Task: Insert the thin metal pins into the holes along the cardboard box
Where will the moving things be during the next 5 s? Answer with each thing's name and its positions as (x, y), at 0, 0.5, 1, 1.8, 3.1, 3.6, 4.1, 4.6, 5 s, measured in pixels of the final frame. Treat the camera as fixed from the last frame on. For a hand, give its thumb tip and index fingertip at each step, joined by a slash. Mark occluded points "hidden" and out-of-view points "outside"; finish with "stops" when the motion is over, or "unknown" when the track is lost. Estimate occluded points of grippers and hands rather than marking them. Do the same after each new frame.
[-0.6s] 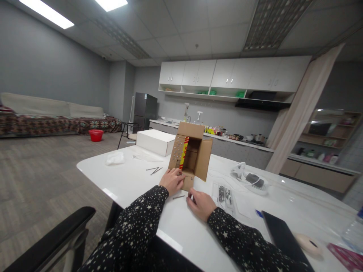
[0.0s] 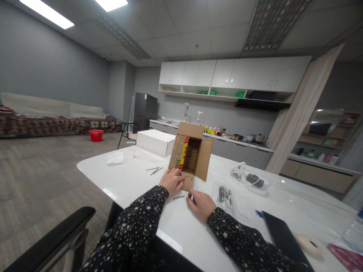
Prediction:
left hand: (182, 181)/(185, 181) (181, 191)/(181, 190) (179, 195)/(178, 194) (178, 190)/(180, 190) (184, 177)/(188, 174) (183, 178)/(190, 172) (182, 178)/(190, 173) (184, 178)/(189, 176) (185, 176)/(186, 178)

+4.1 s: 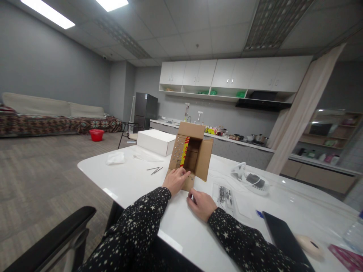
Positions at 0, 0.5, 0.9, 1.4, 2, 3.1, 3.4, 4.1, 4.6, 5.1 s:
left hand: (183, 178)/(191, 173) (185, 178)/(189, 176) (185, 176)/(186, 178) (185, 177)/(185, 179) (184, 178)/(185, 179) (173, 172)/(174, 171) (171, 174)/(172, 171) (173, 176)/(176, 174) stops

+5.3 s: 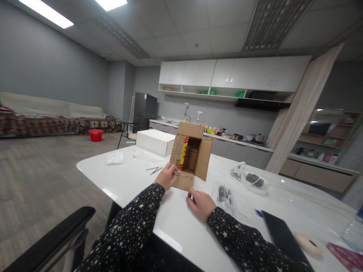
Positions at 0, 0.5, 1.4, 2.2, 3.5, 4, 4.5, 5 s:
thin metal pin: (178, 172) (183, 182) (184, 189) stops
left hand: (173, 175)/(177, 173) (176, 185)/(178, 184) (177, 190)/(180, 191) (178, 188)/(180, 188) (176, 179)/(177, 176) (175, 179)/(178, 176) (174, 175)/(179, 174) (173, 176)/(176, 175)

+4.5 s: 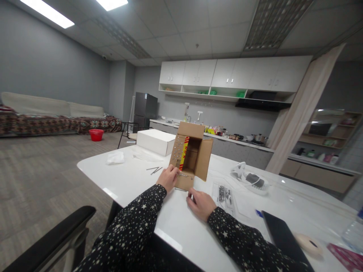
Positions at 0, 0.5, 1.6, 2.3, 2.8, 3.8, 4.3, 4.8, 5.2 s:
thin metal pin: hidden hidden (183, 180) (184, 189) stops
left hand: (175, 175)/(179, 174) (174, 176)/(176, 175) (179, 182)/(181, 181) (178, 189)/(180, 189) (179, 190)/(179, 190) (175, 179)/(180, 173) (175, 177)/(177, 176) stops

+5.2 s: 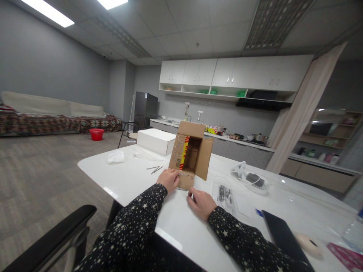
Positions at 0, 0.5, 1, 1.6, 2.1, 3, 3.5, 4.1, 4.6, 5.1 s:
thin metal pin: hidden hidden hidden hidden hidden (185, 181) (186, 187) (185, 190) stops
left hand: (177, 178)/(179, 176) (176, 178)/(179, 176) (175, 176)/(180, 174) (177, 176)/(180, 174) (177, 175)/(177, 174) (181, 181)/(184, 180) (180, 185)/(182, 186) (180, 189)/(182, 190) stops

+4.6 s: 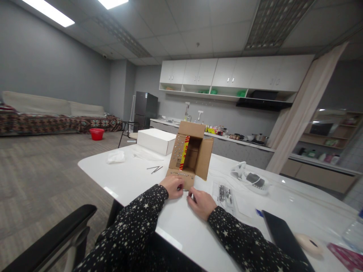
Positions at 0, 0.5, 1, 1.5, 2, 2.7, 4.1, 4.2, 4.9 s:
left hand: (181, 190)/(181, 190) (181, 189)/(181, 190) (178, 178)/(181, 174) (178, 178)/(180, 176) (178, 178)/(181, 177) (177, 176)/(181, 175) (177, 174)/(179, 173) (177, 173)/(179, 172) (182, 180)/(184, 180)

